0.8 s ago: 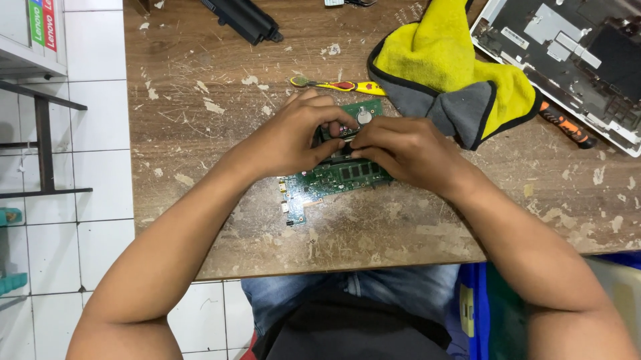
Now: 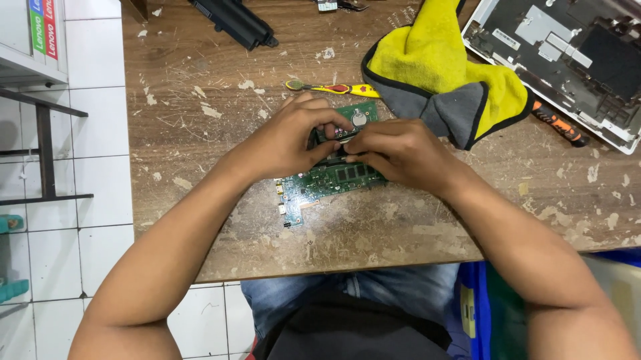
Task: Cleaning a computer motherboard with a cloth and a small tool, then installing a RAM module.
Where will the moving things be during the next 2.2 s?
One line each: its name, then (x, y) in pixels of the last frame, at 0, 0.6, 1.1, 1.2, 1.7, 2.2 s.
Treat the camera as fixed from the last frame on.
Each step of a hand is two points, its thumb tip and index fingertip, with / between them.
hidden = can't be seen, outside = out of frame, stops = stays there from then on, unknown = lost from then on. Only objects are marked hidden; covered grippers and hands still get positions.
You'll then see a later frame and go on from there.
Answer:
left hand: (335, 149)/(346, 133) (335, 147)/(347, 133) (335, 146)/(346, 133) (336, 148)/(346, 133) (333, 147)/(347, 134) (351, 152)/(357, 126)
right hand: (351, 155)/(350, 157) (348, 152)/(352, 152) (363, 141)/(364, 143) (358, 145)/(359, 144) (350, 146)/(347, 145) (356, 145)/(338, 128)

